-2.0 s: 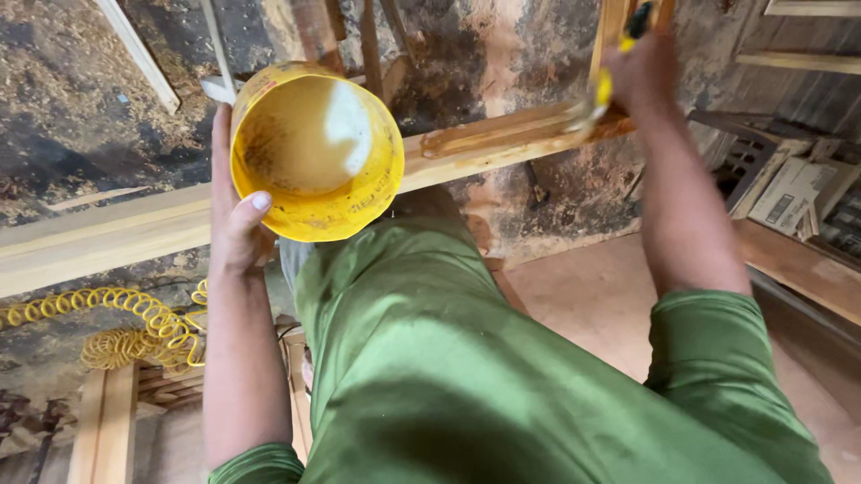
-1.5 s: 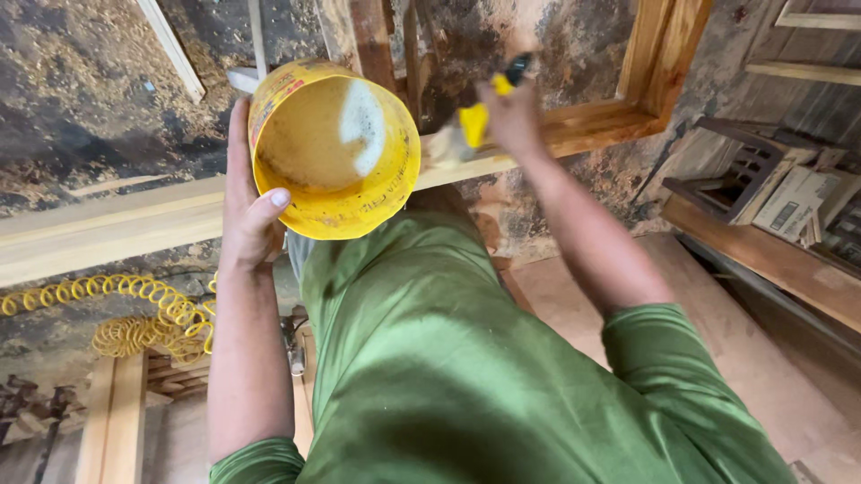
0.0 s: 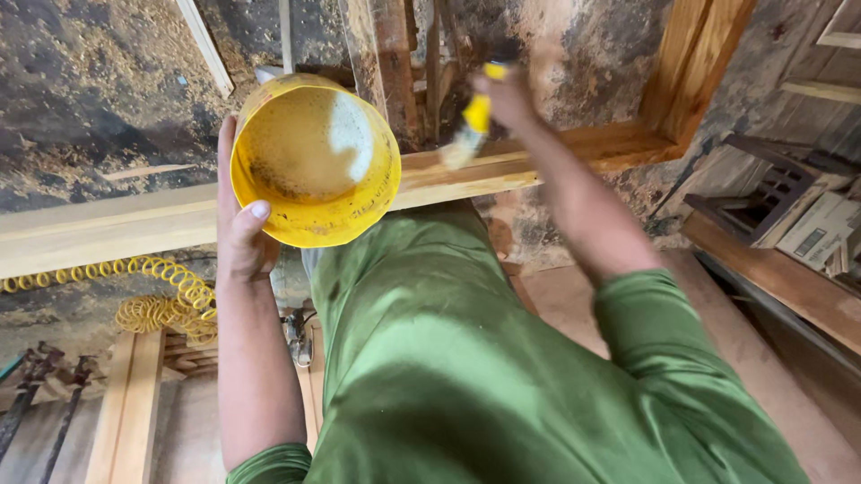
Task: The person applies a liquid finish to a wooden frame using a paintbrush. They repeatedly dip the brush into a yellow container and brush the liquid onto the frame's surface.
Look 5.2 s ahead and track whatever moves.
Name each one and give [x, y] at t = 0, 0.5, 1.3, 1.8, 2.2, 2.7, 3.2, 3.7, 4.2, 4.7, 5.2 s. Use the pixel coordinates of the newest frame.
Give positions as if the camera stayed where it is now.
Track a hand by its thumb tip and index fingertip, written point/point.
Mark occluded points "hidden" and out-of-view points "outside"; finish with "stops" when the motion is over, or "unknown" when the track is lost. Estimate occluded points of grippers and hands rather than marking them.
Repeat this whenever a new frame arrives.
yellow plastic container: [315, 161] [284, 166] [314, 166] [375, 205] [361, 197] [278, 218] [56, 238] [5, 248] [49, 211] [116, 154] [199, 145]
yellow paintbrush with black handle tip: [479, 113] [489, 133] [471, 207] [679, 188] [590, 202] [461, 211] [523, 223] [219, 249] [505, 131] [447, 130] [283, 150]
left hand: [267, 207]/[232, 118] [237, 217]/[218, 139] [258, 198]/[241, 88] [331, 240]/[331, 151] [320, 241]/[316, 159] [228, 273]/[233, 194] outside outside outside [23, 194]/[23, 100] [162, 169]/[114, 76]
right hand: [479, 81]/[490, 84] [475, 125]/[491, 139] [466, 219]/[473, 222] [681, 194]/[671, 197] [583, 203]/[586, 208] [454, 218]/[456, 224] [523, 224]/[524, 226] [229, 237]/[238, 234] [491, 106]/[503, 125] [446, 111]/[461, 113] [296, 147]/[302, 145]

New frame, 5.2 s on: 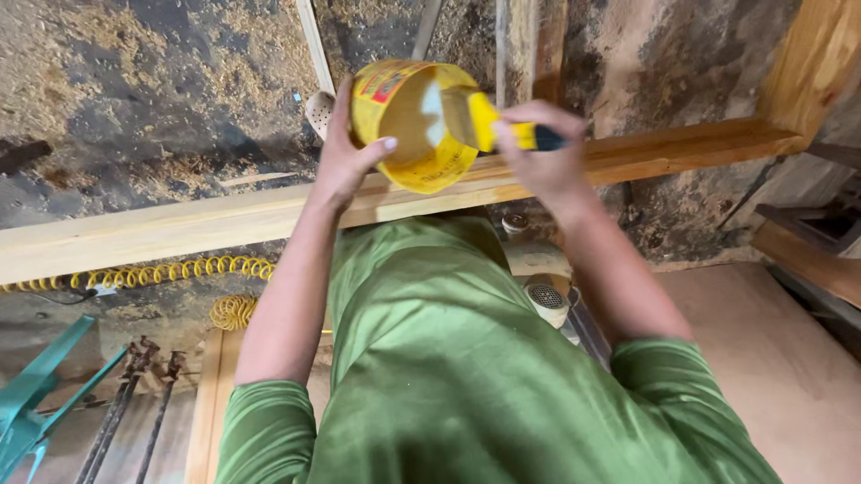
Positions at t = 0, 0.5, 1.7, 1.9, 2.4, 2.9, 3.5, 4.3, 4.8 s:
yellow plastic container: [414, 125] [426, 114] [222, 139] [240, 139] [234, 156] [186, 171] [206, 152] [366, 136] [361, 146]
yellow paintbrush with black handle tip: [492, 126] [533, 123] [513, 134] [664, 118] [402, 145] [424, 139] [565, 126] [519, 173] [646, 155]
left hand: [396, 142]/[351, 71] [401, 134]/[362, 62] [168, 172]/[145, 104] [189, 171]/[166, 103] [177, 188]/[166, 116] [119, 199]/[120, 125] [143, 185]/[138, 109] [326, 158]/[300, 86] [319, 167]/[292, 91]
right hand: [505, 123]/[510, 122] [563, 109]/[565, 111] [513, 109]/[525, 104] [660, 96]/[676, 102] [425, 118]/[436, 127] [426, 133]/[432, 135] [548, 106]/[567, 112] [603, 130]/[610, 132] [705, 120]/[716, 116]

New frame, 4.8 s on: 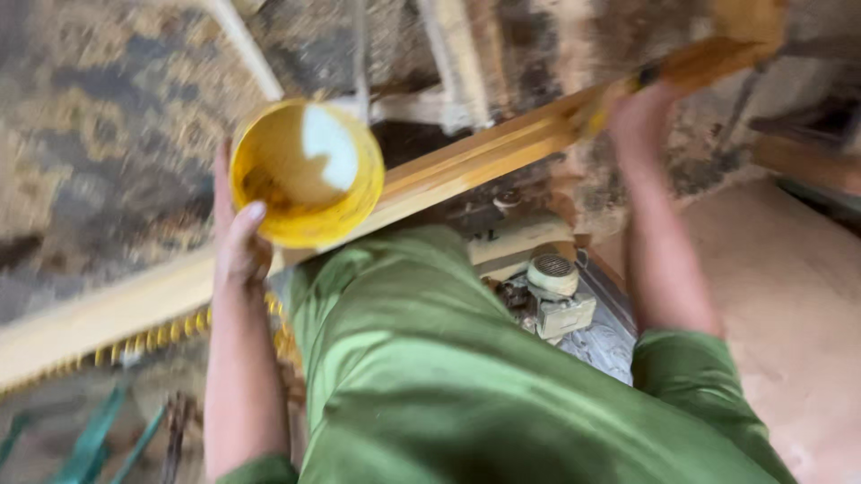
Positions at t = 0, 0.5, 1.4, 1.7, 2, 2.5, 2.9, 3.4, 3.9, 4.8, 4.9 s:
yellow plastic container: [307, 172] [240, 195] [87, 259] [89, 268] [87, 281] [144, 227] [169, 211] [107, 225] outside outside outside
yellow paintbrush with black handle tip: [608, 108] [687, 69] [477, 163] [362, 206] [364, 198] [309, 205] [236, 195] [333, 198] [265, 200] [219, 190] [278, 176]
left hand: [264, 205]/[227, 135] [198, 239]/[162, 161] [15, 315]/[3, 221] [25, 313]/[16, 225] [17, 326]/[14, 239] [98, 273]/[61, 188] [150, 249]/[76, 183] [67, 268]/[29, 204] outside outside outside
right hand: [658, 58]/[669, 51] [673, 58]/[704, 54] [463, 129]/[475, 143] [358, 187]/[375, 189] [354, 160]/[375, 178] [341, 194]/[343, 197] [235, 185]/[244, 183] [351, 164]/[361, 171] [265, 187]/[276, 175] [209, 160]/[240, 166] [263, 141]/[287, 148]

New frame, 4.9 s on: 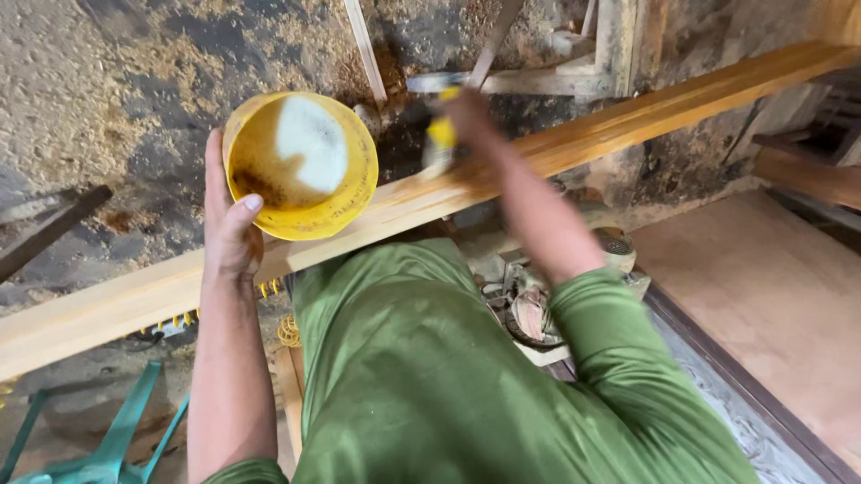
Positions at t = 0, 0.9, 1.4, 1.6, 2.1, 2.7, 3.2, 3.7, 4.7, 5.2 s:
yellow plastic container: [300, 165] [320, 190] [266, 205] [237, 215] [138, 247] [192, 226] [205, 223] [193, 226] [44, 261] outside
yellow paintbrush with black handle tip: [443, 129] [597, 116] [404, 189] [556, 144] [407, 190] [232, 237] [338, 218] [503, 182] [506, 145] [245, 206]
left hand: [260, 201]/[216, 129] [291, 236]/[250, 164] [226, 256]/[189, 182] [189, 265]/[153, 187] [83, 299]/[49, 214] [171, 260]/[90, 182] [184, 253]/[113, 178] [158, 266]/[110, 199] outside outside
right hand: [442, 93]/[454, 103] [589, 73]/[595, 88] [444, 157]/[445, 164] [559, 123]/[557, 123] [422, 152]/[428, 159] [243, 236]/[254, 235] [364, 196]/[363, 206] [512, 160]/[535, 170] [504, 118]/[514, 123] [246, 184]/[249, 183]

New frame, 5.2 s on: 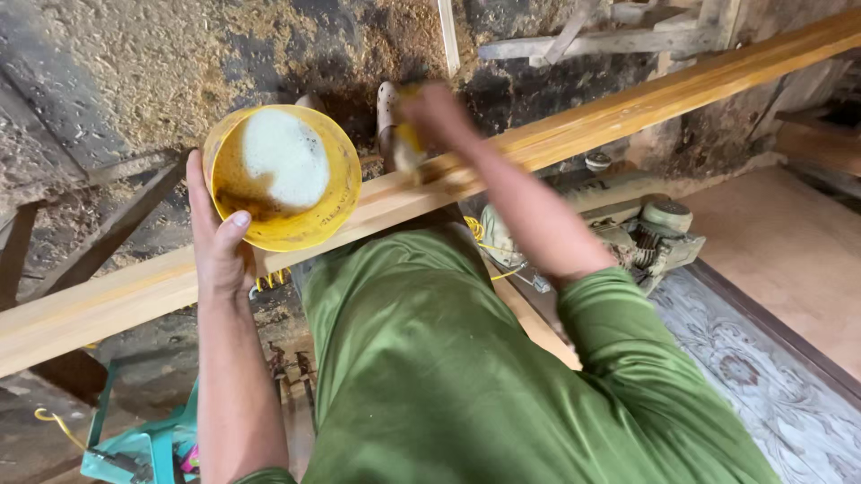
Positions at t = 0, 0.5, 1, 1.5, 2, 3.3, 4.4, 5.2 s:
yellow plastic container: [282, 177] [309, 170] [404, 150] [445, 154] [451, 153] [487, 116] [357, 159] [331, 178]
yellow paintbrush with black handle tip: [406, 137] [566, 123] [711, 62] [610, 129] [690, 108] [542, 124] [433, 136] [396, 134]
left hand: [249, 215]/[195, 148] [276, 205]/[229, 130] [386, 182]/[337, 113] [438, 189]/[404, 128] [440, 190]/[412, 131] [459, 157]/[423, 88] [316, 187]/[295, 109] [294, 219]/[265, 145]
right hand: [412, 115]/[411, 115] [570, 109]/[567, 92] [708, 39]/[720, 36] [618, 121]/[623, 122] [684, 107]/[681, 115] [541, 113]/[552, 118] [435, 115]/[439, 113] [388, 112]/[406, 124]

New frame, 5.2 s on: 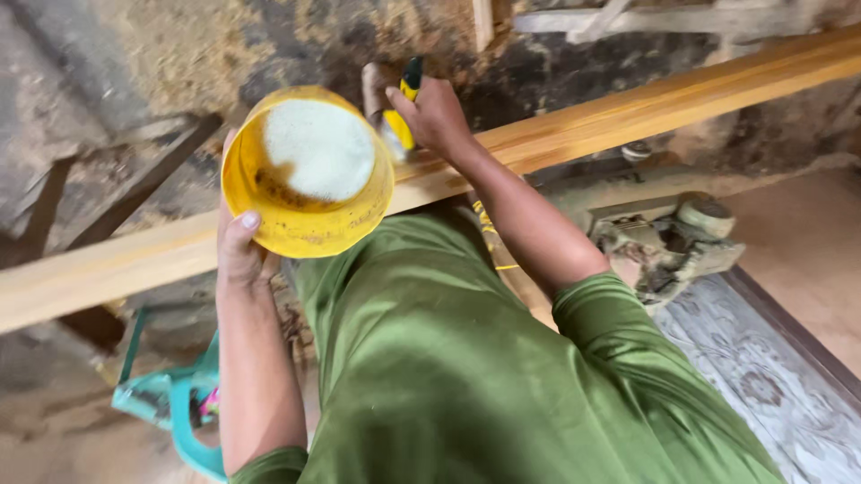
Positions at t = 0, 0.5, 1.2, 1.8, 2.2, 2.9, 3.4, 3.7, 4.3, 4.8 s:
yellow plastic container: [308, 171] [163, 200] [124, 233] [265, 199] [292, 187] [104, 214] outside outside outside [33, 252]
yellow paintbrush with black handle tip: [400, 118] [440, 148] [437, 177] [553, 193] [331, 201] [500, 136] [178, 196] [392, 159] [274, 150] [366, 180]
left hand: [258, 216]/[245, 131] [96, 247]/[85, 157] [47, 281]/[46, 183] [220, 236]/[189, 142] [272, 219]/[194, 140] [68, 271]/[10, 198] outside outside outside outside
right hand: [391, 94]/[412, 107] [434, 116]/[437, 120] [442, 157]/[440, 157] [587, 211]/[586, 211] [325, 192]/[335, 191] [511, 99]/[537, 106] [166, 173]/[183, 165] [404, 109]/[421, 126] [264, 123]/[280, 135] [371, 184]/[364, 175]

